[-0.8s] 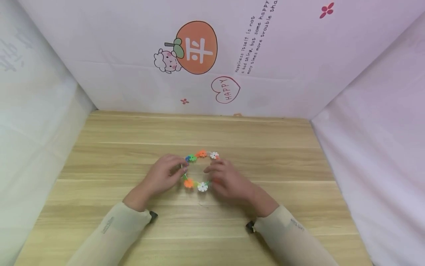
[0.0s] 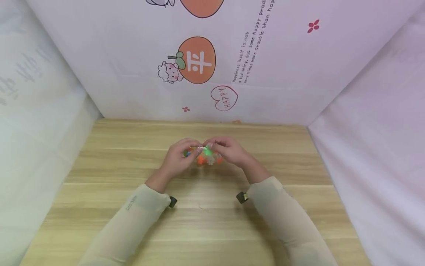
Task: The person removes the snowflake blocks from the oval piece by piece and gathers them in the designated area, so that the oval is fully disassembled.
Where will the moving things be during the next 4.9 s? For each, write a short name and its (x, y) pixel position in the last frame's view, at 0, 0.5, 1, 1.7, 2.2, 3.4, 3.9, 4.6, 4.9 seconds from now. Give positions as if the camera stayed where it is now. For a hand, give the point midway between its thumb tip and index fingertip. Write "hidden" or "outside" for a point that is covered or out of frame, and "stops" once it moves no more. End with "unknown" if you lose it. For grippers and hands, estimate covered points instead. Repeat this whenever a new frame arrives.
oval chain of colorful snowflake blocks: (204, 156) (204, 156) (204, 157) (206, 160) (203, 164) (201, 164) stops
green snowflake block: (207, 151) (208, 148) (216, 146) (214, 148) (213, 149) (211, 152) (211, 152) (209, 153) (195, 146)
left hand: (206, 150) (207, 147) (202, 147) (210, 171) (208, 174) (213, 154) (211, 154) (209, 156) (196, 149)
right hand: (210, 147) (209, 150) (216, 147) (214, 151) (214, 152) (217, 152) (222, 154) (220, 154) (229, 151)

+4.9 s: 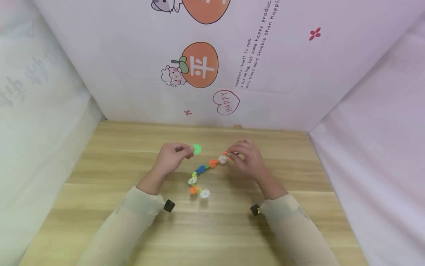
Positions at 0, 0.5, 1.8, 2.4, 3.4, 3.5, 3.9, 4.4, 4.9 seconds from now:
green snowflake block: (197, 149) (181, 152) (168, 159) stops
orange snowflake block: (226, 154) (226, 154) (226, 154) (226, 154) (221, 155) (221, 155) (217, 157) stops
left hand: (197, 151) (181, 152) (168, 158) (169, 159) (210, 157) (213, 157) (219, 159) stops
right hand: (230, 155) (231, 155) (231, 156) (230, 155) (227, 156) (226, 157) (224, 158) stops

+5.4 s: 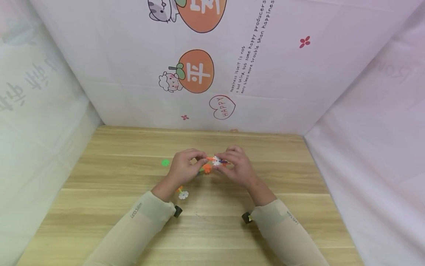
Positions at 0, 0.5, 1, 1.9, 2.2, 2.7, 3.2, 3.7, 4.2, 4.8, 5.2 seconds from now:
orange snowflake block: (210, 159) (188, 146) (176, 148) (158, 156) (156, 159) (157, 163) stops
white snowflake block: (216, 160) (228, 159) (230, 158) (228, 159) (228, 159) (228, 159) (224, 160) (223, 160) (222, 161) (218, 162) (216, 163)
dark blue snowflake block: (223, 161) (235, 159) (237, 160) (235, 161) (234, 160) (234, 160) (230, 160) (229, 161) (227, 162) (224, 163) (221, 163)
left hand: (212, 160) (192, 150) (177, 149) (158, 155) (157, 159) (158, 161) (158, 162) (162, 160) (181, 159) (202, 163) (213, 164)
right hand: (218, 163) (230, 161) (233, 160) (231, 161) (230, 161) (230, 161) (227, 162) (226, 162) (223, 163) (220, 164) (218, 165)

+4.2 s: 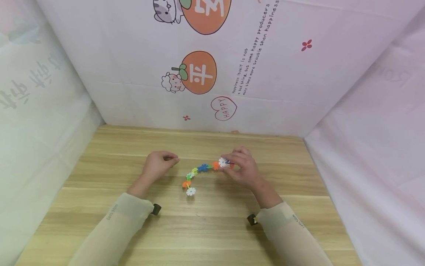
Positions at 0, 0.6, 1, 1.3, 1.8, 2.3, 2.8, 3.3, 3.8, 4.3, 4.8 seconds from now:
oval chain of colorful snowflake blocks: (203, 168) (202, 169) (212, 168) (218, 168) (221, 167) (219, 167) (219, 168) (206, 168) (210, 167) stops
white snowflake block: (223, 162) (219, 163) (217, 163) (217, 164) (216, 164) (216, 164) (215, 164) (198, 157) (175, 153) (159, 155) (151, 159)
left hand: (182, 159) (204, 164) (215, 164) (218, 164) (216, 164) (216, 164) (215, 165) (199, 158) (177, 154) (161, 155) (151, 159)
right hand: (225, 164) (221, 165) (219, 165) (218, 166) (222, 165) (225, 167) (225, 167) (232, 163) (237, 165) stops

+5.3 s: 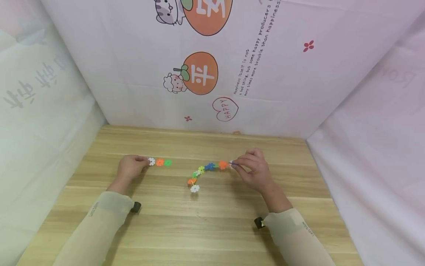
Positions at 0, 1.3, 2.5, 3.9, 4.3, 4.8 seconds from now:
oval chain of colorful snowflake blocks: (211, 167) (208, 167) (207, 167) (222, 169) (221, 169) (215, 170)
dark blue snowflake block: (234, 164) (231, 164) (226, 162) (218, 165) (217, 165) (214, 164)
left hand: (152, 162) (152, 163) (198, 161) (221, 167) (219, 166) (216, 165)
right hand: (237, 165) (235, 165) (230, 163) (227, 169) (225, 169) (223, 169)

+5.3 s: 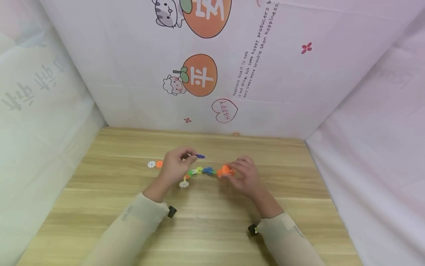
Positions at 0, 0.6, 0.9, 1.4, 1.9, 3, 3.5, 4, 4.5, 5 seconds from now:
oval chain of colorful snowflake blocks: (209, 171) (211, 169) (211, 169) (212, 170) (214, 171) (212, 171) (210, 170) (209, 170) (209, 169) (218, 168)
dark blue snowflake block: (200, 156) (175, 152) (164, 152) (145, 159) (144, 164) stops
left hand: (202, 158) (176, 152) (164, 153) (145, 158) (143, 163) (143, 163) (156, 158) (184, 160) (205, 164) (218, 168)

